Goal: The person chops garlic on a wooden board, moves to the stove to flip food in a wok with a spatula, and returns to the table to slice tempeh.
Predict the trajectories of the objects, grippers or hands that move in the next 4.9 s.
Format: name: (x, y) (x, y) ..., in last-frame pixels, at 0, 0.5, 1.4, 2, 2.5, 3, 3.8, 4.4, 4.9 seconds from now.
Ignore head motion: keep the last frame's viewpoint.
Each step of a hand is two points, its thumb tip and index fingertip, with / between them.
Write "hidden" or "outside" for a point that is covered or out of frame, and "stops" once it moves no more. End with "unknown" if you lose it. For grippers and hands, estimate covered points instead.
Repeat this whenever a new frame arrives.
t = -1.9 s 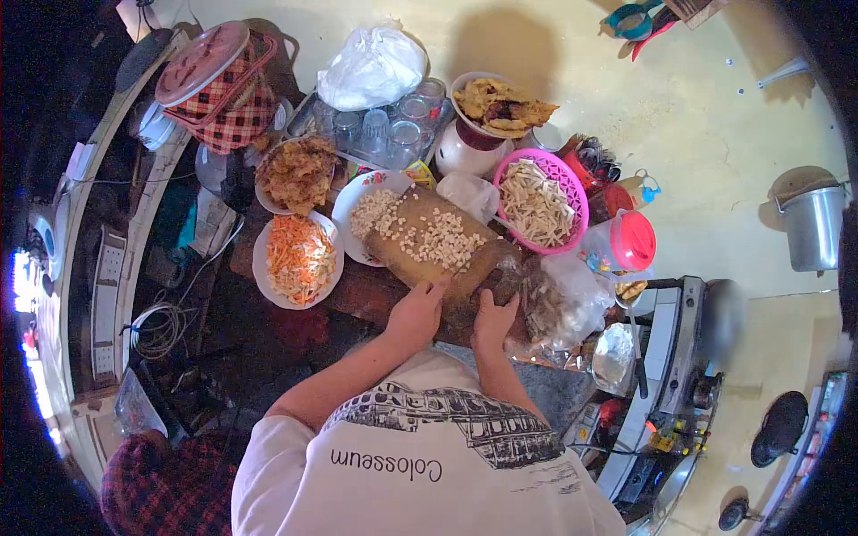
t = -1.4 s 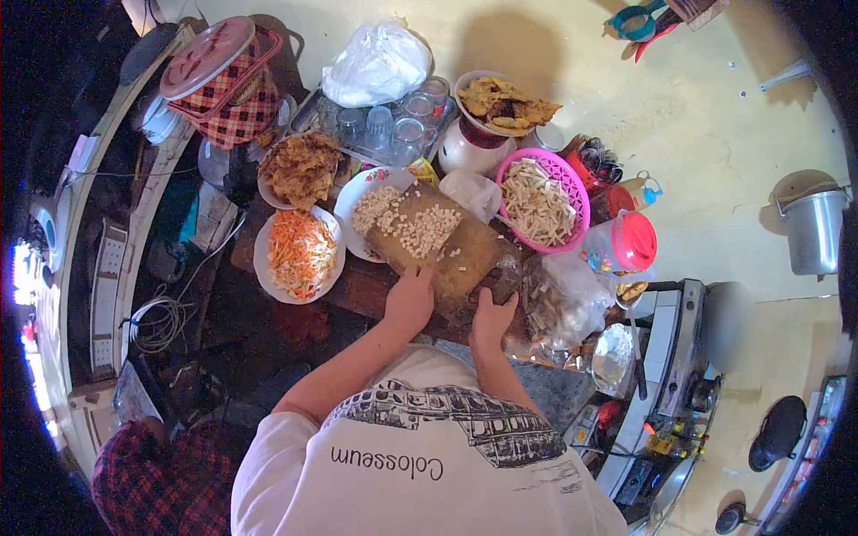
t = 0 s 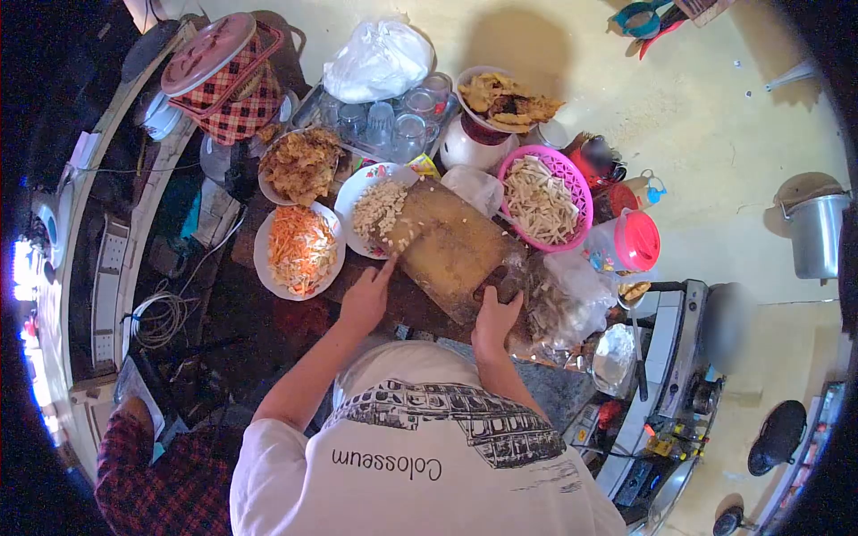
wooden cutting board: (453, 248) (447, 245) (461, 263) (460, 265) (484, 307) (456, 293) stops
kitchen knife: (401, 249) (440, 255) (414, 211) (390, 239) (377, 240) (425, 246) (533, 327) (520, 329) (506, 330)
left hand: (385, 287)/(393, 256) (424, 280)/(435, 252) (392, 249)/(398, 216) (372, 283)/(370, 252) (366, 274)/(365, 248) (411, 283)/(413, 253) (527, 202)/(533, 194) (517, 191)/(518, 183) (522, 205)/(523, 188)
right hand: (489, 288)/(516, 285) (488, 288)/(514, 283) (498, 304)/(519, 296) (504, 309)/(524, 301) (540, 337)/(549, 324) (517, 317)/(529, 313) (523, 348)/(520, 348) (511, 359)/(507, 360) (496, 363)/(496, 352)

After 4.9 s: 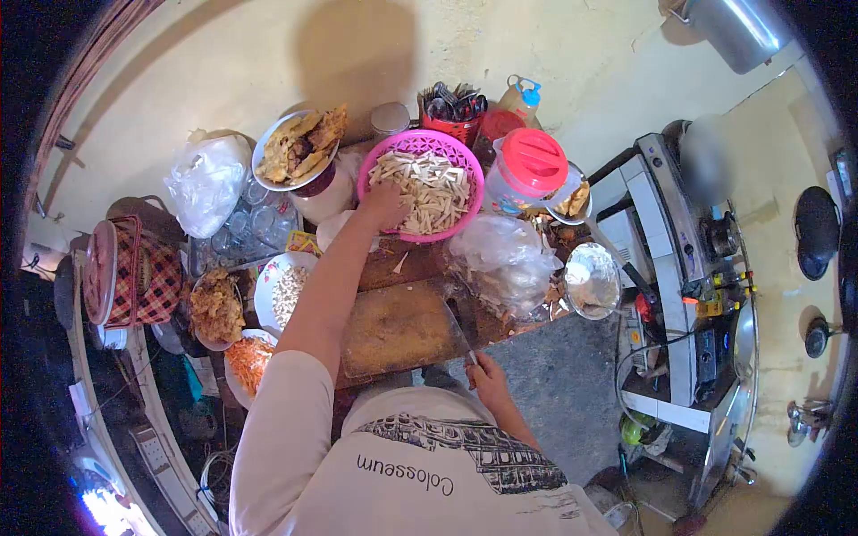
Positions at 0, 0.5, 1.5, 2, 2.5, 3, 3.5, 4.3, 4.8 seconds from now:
kitchen knife: (460, 332) (460, 335) (460, 330) (446, 331) (444, 332) (445, 332) (449, 326) (443, 329) (443, 332)
handful of tempeh strips: hidden (400, 203) (403, 302) (392, 319) (400, 312) (377, 319) stops
left hand: (402, 208)/(394, 190) (397, 207)/(400, 190) (402, 298)/(406, 290) (386, 324)/(381, 311) (406, 317)/(398, 307) (425, 319)/(421, 309) (421, 320)/(421, 312) stops
right hand: (468, 368)/(465, 356) (469, 371)/(465, 366) (468, 360)/(464, 360) (457, 362)/(458, 359) (457, 359)/(463, 355) (459, 355)/(465, 357) (455, 348)/(463, 351) stops

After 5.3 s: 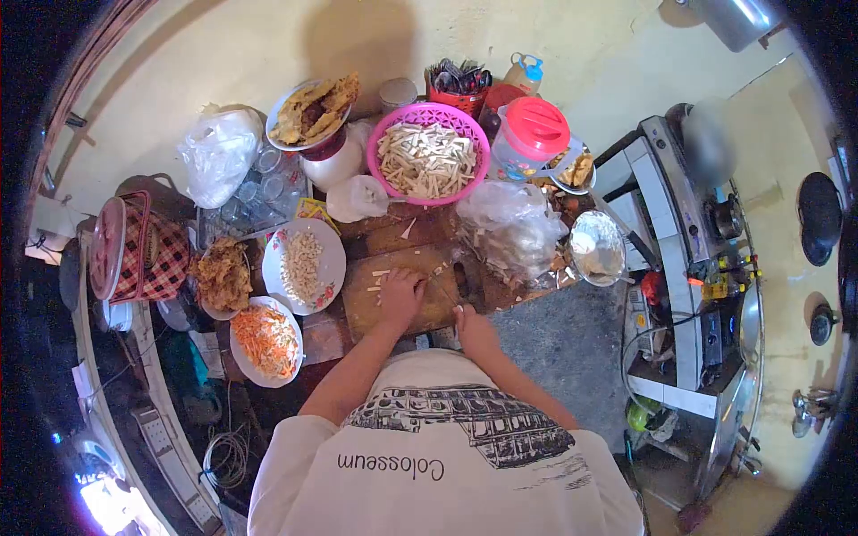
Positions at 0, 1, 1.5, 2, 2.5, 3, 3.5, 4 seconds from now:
left hand: (423, 284)/(421, 278) (391, 288)/(382, 273) (385, 283)/(384, 274) (428, 276)/(426, 269) (424, 280)/(426, 274) stops

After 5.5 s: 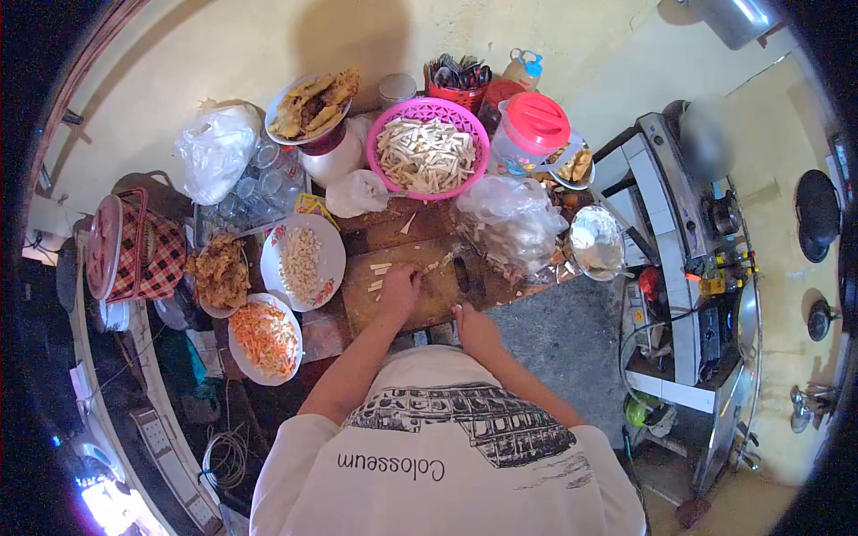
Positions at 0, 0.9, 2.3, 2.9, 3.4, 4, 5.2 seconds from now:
handful of tempeh strips: (382, 275) (384, 273) (398, 276) (398, 274) stops
left hand: (420, 275)/(418, 271) (414, 278)/(412, 276) (404, 290)/(401, 280) (410, 284)/(408, 278) stops

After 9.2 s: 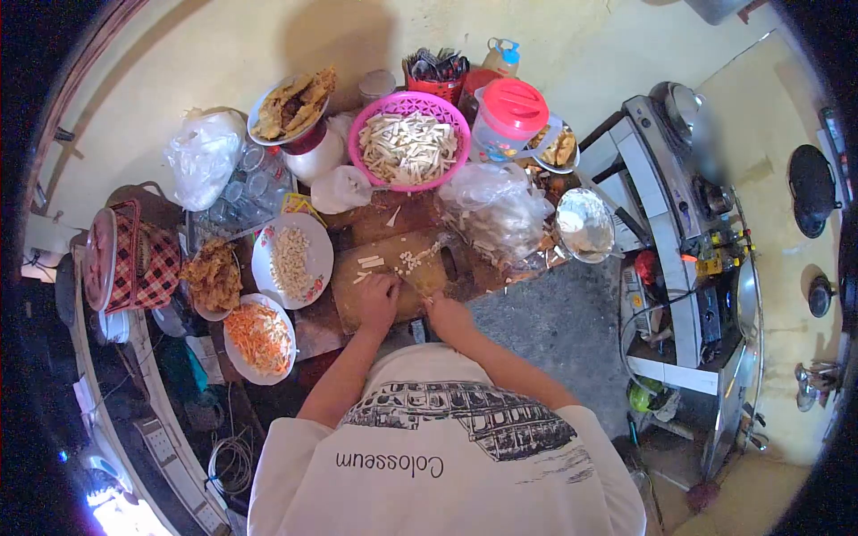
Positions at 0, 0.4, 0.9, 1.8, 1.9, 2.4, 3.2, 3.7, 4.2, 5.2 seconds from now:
handful of tempeh strips: (391, 267) (389, 266) (388, 266) (392, 264) (394, 264) (400, 263) stops
left hand: (397, 284)/(395, 282) (395, 284)/(393, 282) (393, 286)/(390, 283) (388, 277)/(384, 273) (378, 271)/(375, 264) (389, 274)/(387, 262) (393, 280)/(390, 268) (394, 280)/(393, 274) stops

